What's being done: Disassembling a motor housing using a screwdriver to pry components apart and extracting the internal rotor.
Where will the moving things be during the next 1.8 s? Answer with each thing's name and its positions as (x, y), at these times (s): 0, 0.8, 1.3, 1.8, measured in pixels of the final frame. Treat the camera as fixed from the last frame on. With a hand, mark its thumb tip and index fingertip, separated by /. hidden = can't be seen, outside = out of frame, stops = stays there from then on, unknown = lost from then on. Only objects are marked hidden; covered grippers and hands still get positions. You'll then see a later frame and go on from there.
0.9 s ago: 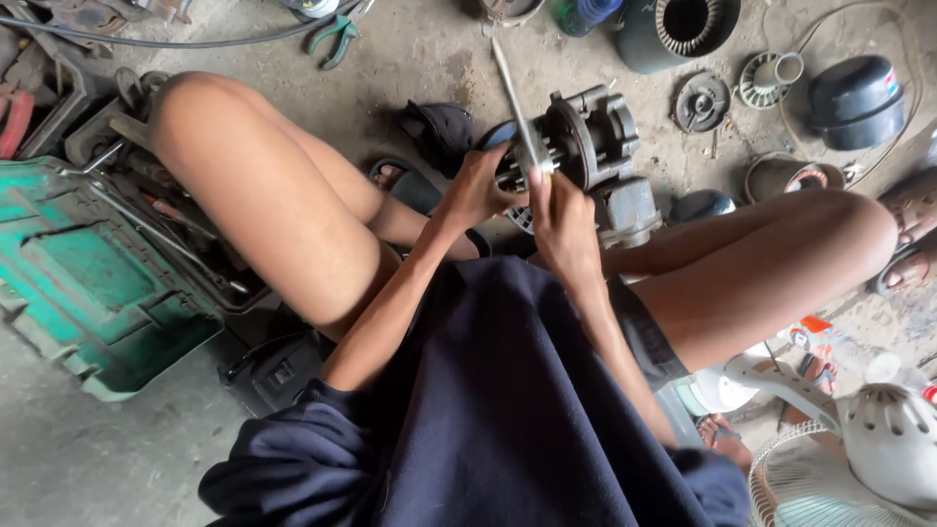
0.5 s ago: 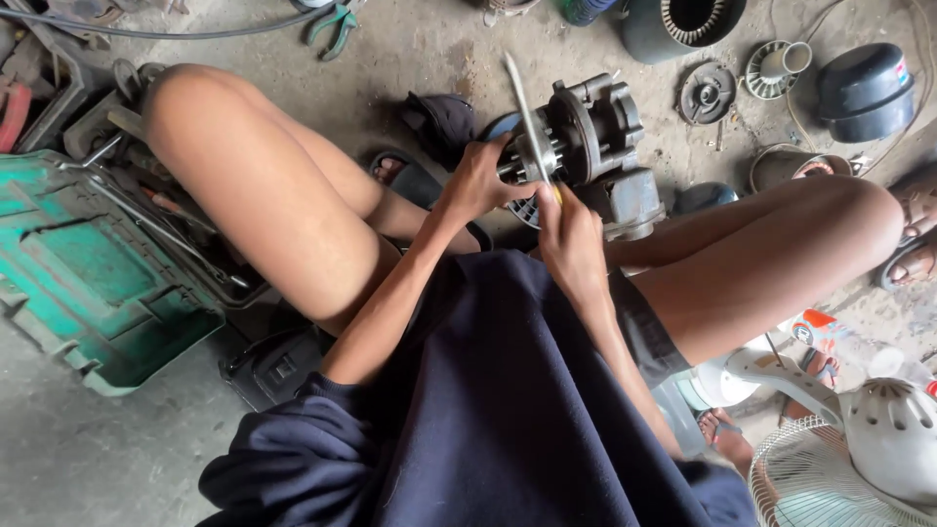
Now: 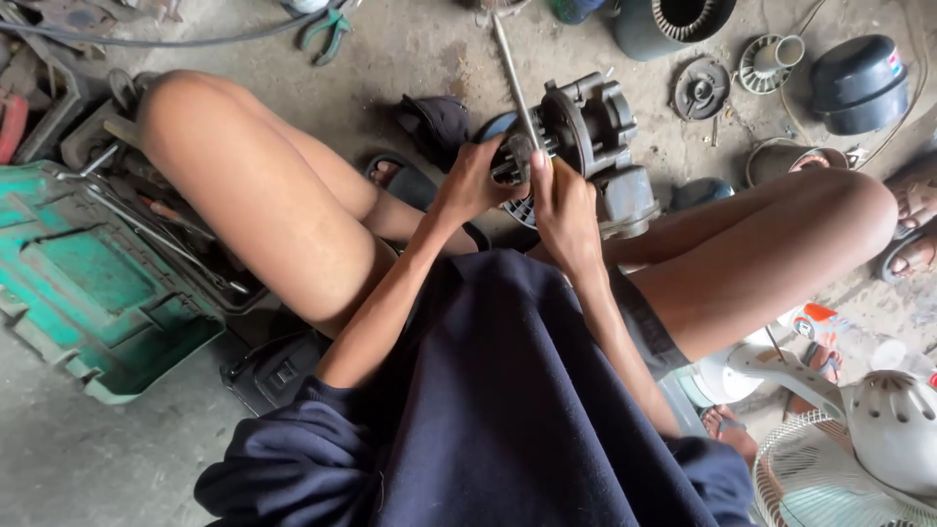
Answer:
long metal file with yellow handle: (521, 102) (537, 171) (516, 109) (517, 158)
left hand: (550, 185)/(522, 143) (543, 181)/(512, 132) (535, 172)/(508, 137) (528, 185)/(515, 153)
right hand: (543, 163)/(539, 202) (552, 216)/(549, 247) (531, 169)/(528, 204) (541, 208)/(537, 239)

